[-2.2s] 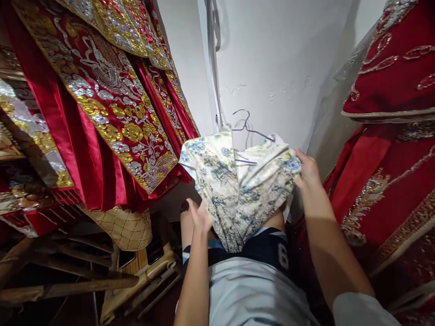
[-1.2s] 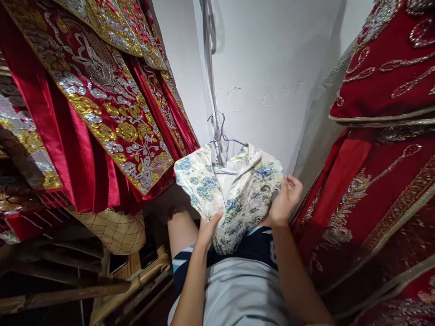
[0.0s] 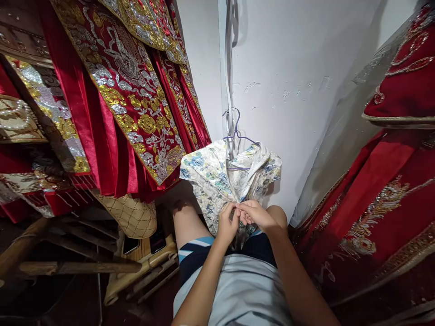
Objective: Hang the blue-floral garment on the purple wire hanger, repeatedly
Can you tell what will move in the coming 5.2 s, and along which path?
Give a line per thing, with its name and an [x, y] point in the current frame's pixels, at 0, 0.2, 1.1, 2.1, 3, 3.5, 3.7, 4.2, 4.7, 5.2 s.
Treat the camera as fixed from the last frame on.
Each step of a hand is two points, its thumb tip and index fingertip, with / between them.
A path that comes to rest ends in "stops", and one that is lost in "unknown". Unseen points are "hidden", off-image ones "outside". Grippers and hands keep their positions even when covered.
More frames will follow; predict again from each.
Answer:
blue-floral white garment: [230, 187] [236, 187] [231, 185] [237, 188] [238, 188] [239, 189] [239, 186] [242, 190] [248, 209] [244, 210]
left hand: [237, 211]/[240, 210] [239, 212]/[242, 215] [170, 233]/[162, 235] [236, 153]/[239, 150] [249, 148]/[244, 156] [247, 147]/[244, 155] [220, 133]/[221, 140] [203, 185]/[205, 186] [250, 182]/[250, 186] [232, 223]/[226, 227]
right hand: [235, 203]/[238, 214] [241, 186]/[246, 195] [243, 157]/[248, 163] [242, 152]/[243, 161] [245, 151]/[246, 162] [245, 144]/[246, 155] [238, 159]/[241, 168] [253, 183]/[255, 190] [254, 187]/[249, 194] [251, 184]/[253, 186]

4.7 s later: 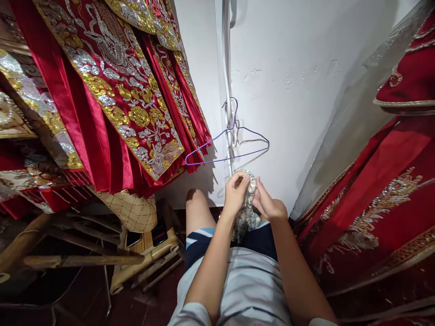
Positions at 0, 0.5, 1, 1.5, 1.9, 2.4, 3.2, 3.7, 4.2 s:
blue-floral white garment: [247, 204] [243, 204] [223, 199] [233, 189] [246, 181] [242, 182] [192, 212] [209, 196] [223, 182]
purple wire hanger: [232, 139] [232, 139] [232, 139] [232, 139] [238, 125] [237, 127] [194, 139] [210, 136] [226, 134]
left hand: [249, 176]/[249, 180] [231, 217]/[225, 221] [189, 181]/[189, 187] [206, 147]/[212, 142] [198, 138]/[195, 138] [199, 148]/[198, 150] [221, 133]/[222, 136] unknown
right hand: [253, 181]/[248, 188] [250, 178]/[252, 180] [247, 162]/[247, 166] [259, 164]/[256, 149] [282, 141]/[277, 148] [299, 137]/[281, 144] [293, 223]/[243, 198] [276, 189]/[258, 195] [236, 200]/[240, 208]

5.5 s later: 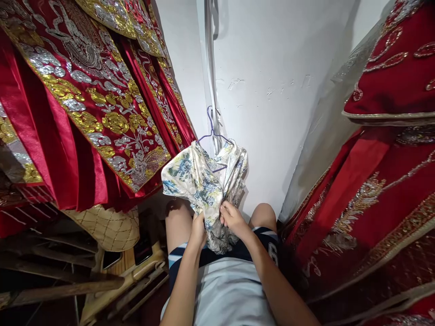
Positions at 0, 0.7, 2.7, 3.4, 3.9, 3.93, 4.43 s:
blue-floral white garment: [212, 190] [218, 186] [228, 222] [215, 200] [220, 194] [219, 194] [227, 188]
left hand: [210, 208]/[209, 204] [223, 215]/[224, 216] [227, 184]/[228, 182] [179, 183]/[183, 184] [180, 154]/[188, 154] [180, 153]/[188, 154] [179, 145]/[182, 149]

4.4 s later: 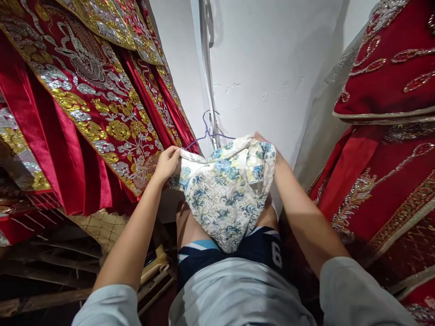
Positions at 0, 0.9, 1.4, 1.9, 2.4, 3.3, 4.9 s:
blue-floral white garment: [228, 188] [227, 180] [174, 238] [226, 187] [227, 195] [218, 192] [218, 186]
purple wire hanger: [209, 140] [202, 127] [163, 186] [238, 128] [220, 143] [216, 146] [216, 146]
left hand: [180, 149]/[182, 153] [185, 143]/[183, 151] [179, 144]/[193, 160] [188, 155]/[202, 154] [213, 201]/[206, 193] [207, 202]/[197, 196] [169, 144]/[178, 147]
right hand: [249, 138]/[241, 148] [258, 122]/[242, 116] [230, 165]/[220, 160] [284, 144]/[281, 151] [276, 165]/[280, 160] [223, 202]/[225, 211] [226, 180]/[226, 187]

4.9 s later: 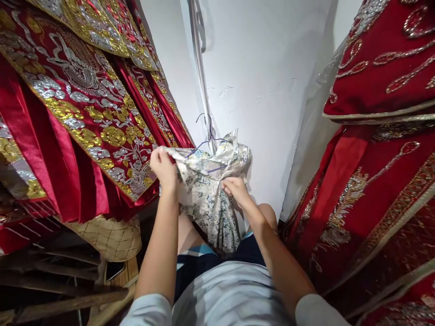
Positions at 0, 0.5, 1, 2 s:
blue-floral white garment: [214, 188] [227, 200] [233, 225] [215, 201]
left hand: [165, 148]/[174, 150] [200, 193]/[203, 199] [227, 193]/[228, 191] [168, 172]/[170, 176]
right hand: [223, 182]/[223, 189] [251, 193]/[250, 199] [231, 200]/[226, 208] [245, 163]/[249, 152]

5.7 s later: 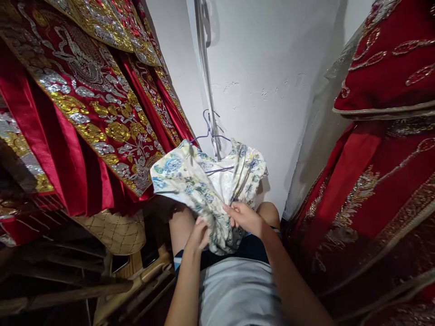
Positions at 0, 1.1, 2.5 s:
blue-floral white garment: [214, 192] [211, 193] [231, 204]
right hand: [225, 205]/[233, 216] [214, 143]/[213, 149] [228, 202]/[228, 206]

